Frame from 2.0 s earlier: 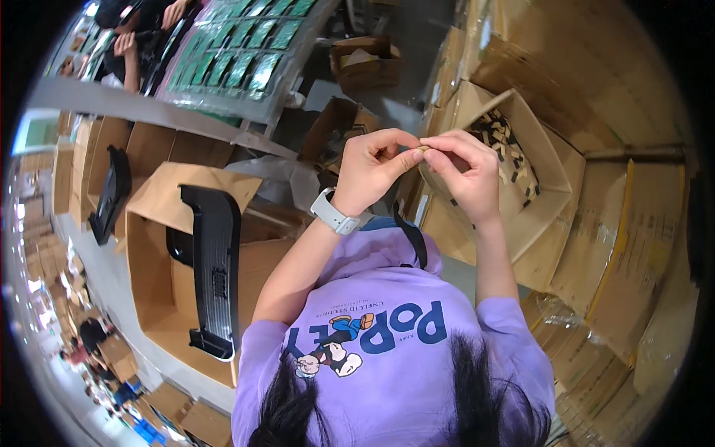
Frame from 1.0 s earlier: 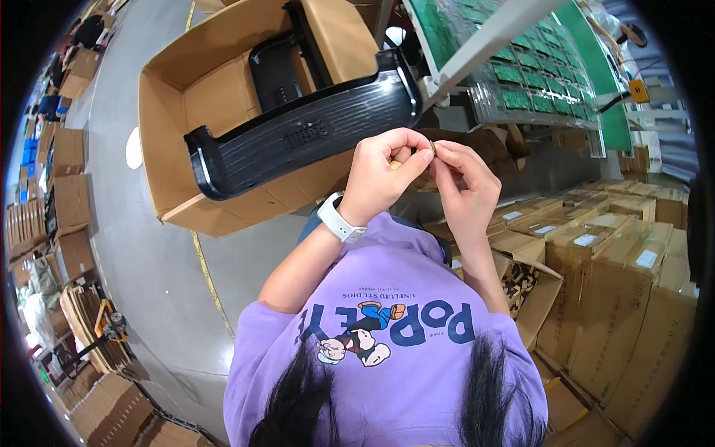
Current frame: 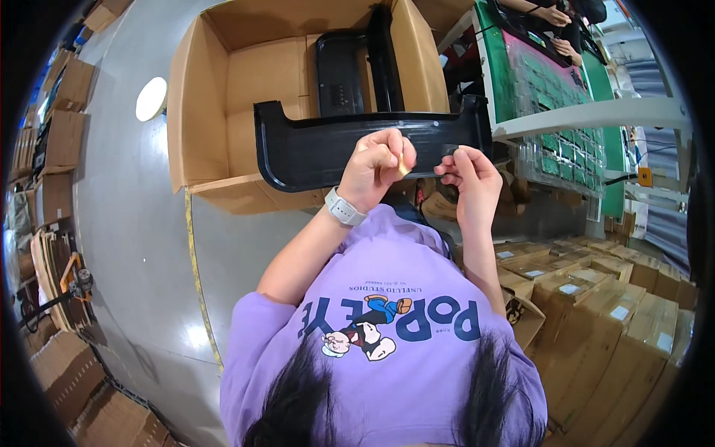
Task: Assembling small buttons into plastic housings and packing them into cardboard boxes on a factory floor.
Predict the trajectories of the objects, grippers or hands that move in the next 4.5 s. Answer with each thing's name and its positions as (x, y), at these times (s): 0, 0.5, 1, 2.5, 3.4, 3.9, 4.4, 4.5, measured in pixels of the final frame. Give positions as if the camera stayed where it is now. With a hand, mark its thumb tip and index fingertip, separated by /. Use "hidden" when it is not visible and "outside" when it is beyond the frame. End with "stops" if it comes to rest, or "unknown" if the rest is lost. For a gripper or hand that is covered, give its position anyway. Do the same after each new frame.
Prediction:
black plastic housing: (355, 145) (355, 145) (355, 145) (377, 154) (401, 118) outside outside outside
small black button pad with tan backing: (450, 151) (425, 144) (422, 157) (396, 147) hidden hidden hidden hidden
left hand: (394, 157)/(390, 159) (420, 140)/(418, 143) (387, 140)/(376, 149) (332, 143)/(326, 150) (321, 101)/(334, 110) (372, 138)/(380, 145) (462, 56)/(470, 57) (496, 23)/(509, 25)
right hand: (460, 152)/(452, 149) (431, 153)/(437, 145) (429, 155)/(429, 157) (403, 146)/(416, 159) (465, 162)/(474, 158) outside outside outside

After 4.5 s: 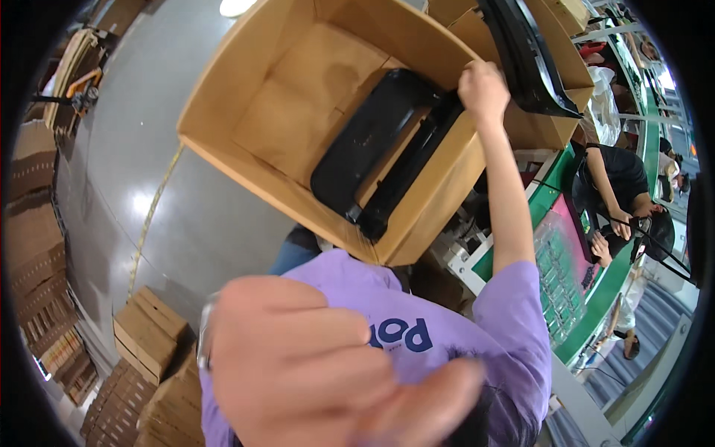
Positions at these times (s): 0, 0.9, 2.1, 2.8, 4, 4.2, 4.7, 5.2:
black plastic housing: (411, 162) (415, 162) (357, 227) (357, 193) stops
small black button pad with tan backing: hidden hidden hidden hidden (385, 400) (370, 387) (357, 364) (354, 350)
left hand: (389, 357)/(403, 368) (238, 400)/(231, 406) (300, 236)/(303, 245) outside (377, 398)/(384, 395) (362, 388)/(368, 383) (347, 366)/(351, 359) (349, 352)/(354, 345)
right hand: (470, 75)/(474, 71) (431, 142)/(442, 140) (376, 300)/(386, 299) (354, 383)/(352, 383) (392, 404)/(399, 399) (377, 390)/(381, 384) (363, 369)/(363, 359) (363, 355)/(361, 343)

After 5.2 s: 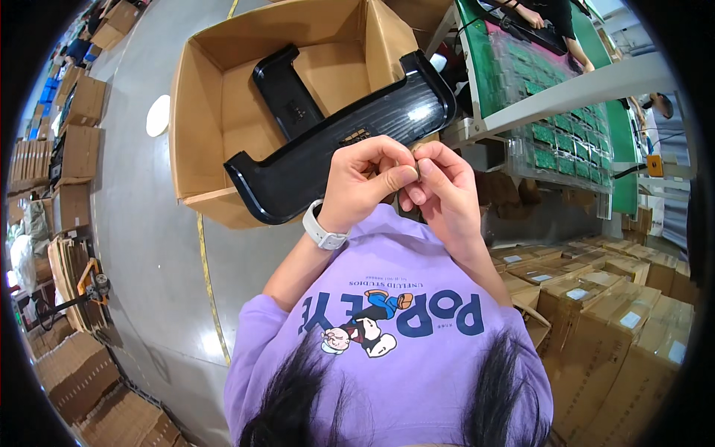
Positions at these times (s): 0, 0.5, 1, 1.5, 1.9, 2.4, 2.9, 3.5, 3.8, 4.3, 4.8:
small black button pad with tan backing: (417, 168) (379, 151) (339, 140) (332, 135) (332, 139) (329, 144) (330, 146) (336, 148) (337, 143) (341, 143) (335, 143)
left hand: (413, 171)/(414, 166) (369, 154)/(372, 146) (331, 141)/(337, 138) (323, 135)/(331, 127) unknown
right hand: (427, 162)/(417, 157) (388, 142)/(380, 138) (348, 131)/(341, 130) (343, 125)/(331, 122) (343, 128)/(331, 123) (339, 133)/(328, 129) (339, 136)/(328, 132) (342, 137)/(334, 134) (345, 135)/(338, 132) (350, 134)/(341, 131) (344, 131)/(331, 131)

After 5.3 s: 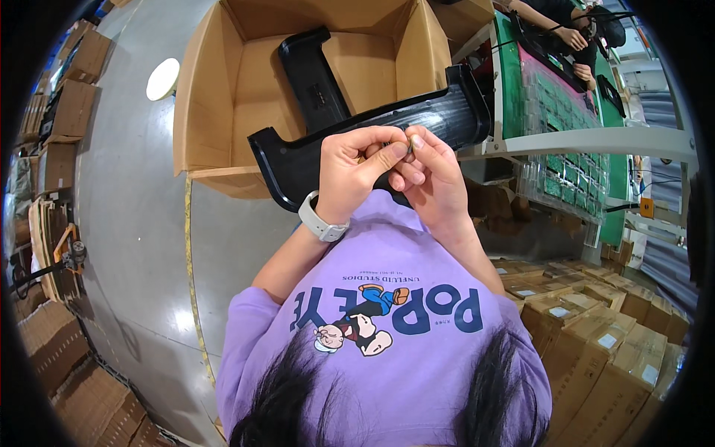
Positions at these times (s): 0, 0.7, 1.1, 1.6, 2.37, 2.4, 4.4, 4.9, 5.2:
black plastic housing: (374, 121) (374, 121) (374, 121) (374, 121) (374, 121) (374, 121) (384, 149) stops
left hand: (402, 145)/(408, 141) (400, 151)/(401, 146) (396, 152)/(395, 148) (393, 159)/(392, 155) (407, 144)/(406, 156) (407, 143)/(407, 153) unknown
right hand: (420, 137)/(408, 135) (422, 137)/(412, 134) (414, 139)/(406, 136) (408, 152)/(401, 145) (426, 146)/(430, 141) (424, 147)/(429, 142) (407, 136)/(414, 139) (404, 129)/(416, 133) (405, 132)/(419, 138)

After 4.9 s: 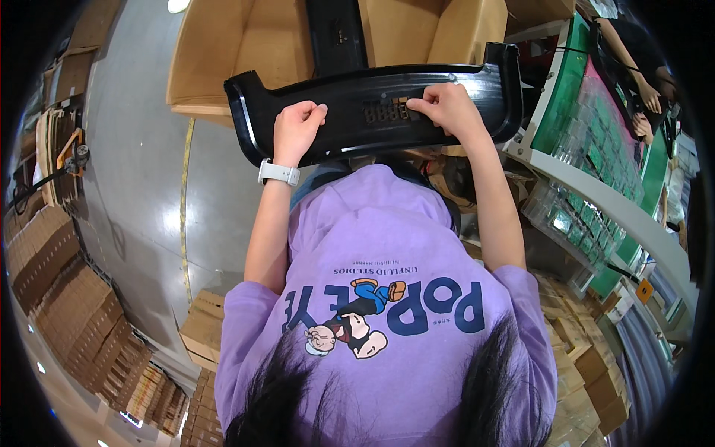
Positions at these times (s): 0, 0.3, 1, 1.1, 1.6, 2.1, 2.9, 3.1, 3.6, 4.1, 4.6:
black plastic housing: (382, 112) (383, 112) (397, 113) (414, 76) hidden outside stops
black plastic housing: (336, 31) (336, 31) (336, 31) (336, 31) (336, 31) (336, 31) (349, 35) (350, 19) (340, 64) (395, 101) (402, 93)
left hand: (324, 106)/(319, 121) (324, 108)/(318, 122) (300, 94)/(303, 117) (284, 93)/(292, 118) (347, 130)/(352, 143) (296, 82)/(303, 85) (320, 53)/(316, 58) (322, 41)/(322, 46) (375, 134)/(375, 151) (404, 151)/(399, 160) (457, 162)/(444, 167)
right hand: (413, 100)/(429, 108) (414, 104)/(429, 116) (480, 153)/(485, 150) (494, 138)/(501, 137) outside outside (442, 144)/(453, 134) (426, 101)/(449, 96) (518, 97)/(500, 81) (504, 111)/(500, 108) (492, 320)/(494, 321)

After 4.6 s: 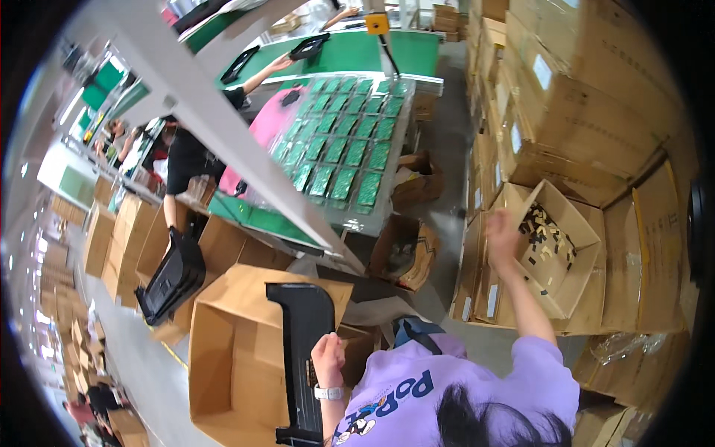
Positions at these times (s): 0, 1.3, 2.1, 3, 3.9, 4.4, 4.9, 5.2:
small black button pad with tan backing: hidden hidden hidden hidden (314, 348) (293, 362) (286, 363) (286, 366)
left hand: (334, 333)/(340, 342) (369, 323)/(372, 325) (373, 317)/(376, 319) (372, 315)/(376, 316) (313, 353)/(317, 349) (292, 367)/(296, 366) (282, 369)/(290, 365) (285, 372)/(289, 369)
right hand: (494, 221)/(495, 215) (518, 242)/(519, 238) (540, 219)/(538, 215) (545, 226)/(544, 225) (310, 347)/(315, 342) (287, 357)/(290, 356) (282, 356)/(280, 360) (283, 361)/(281, 361)

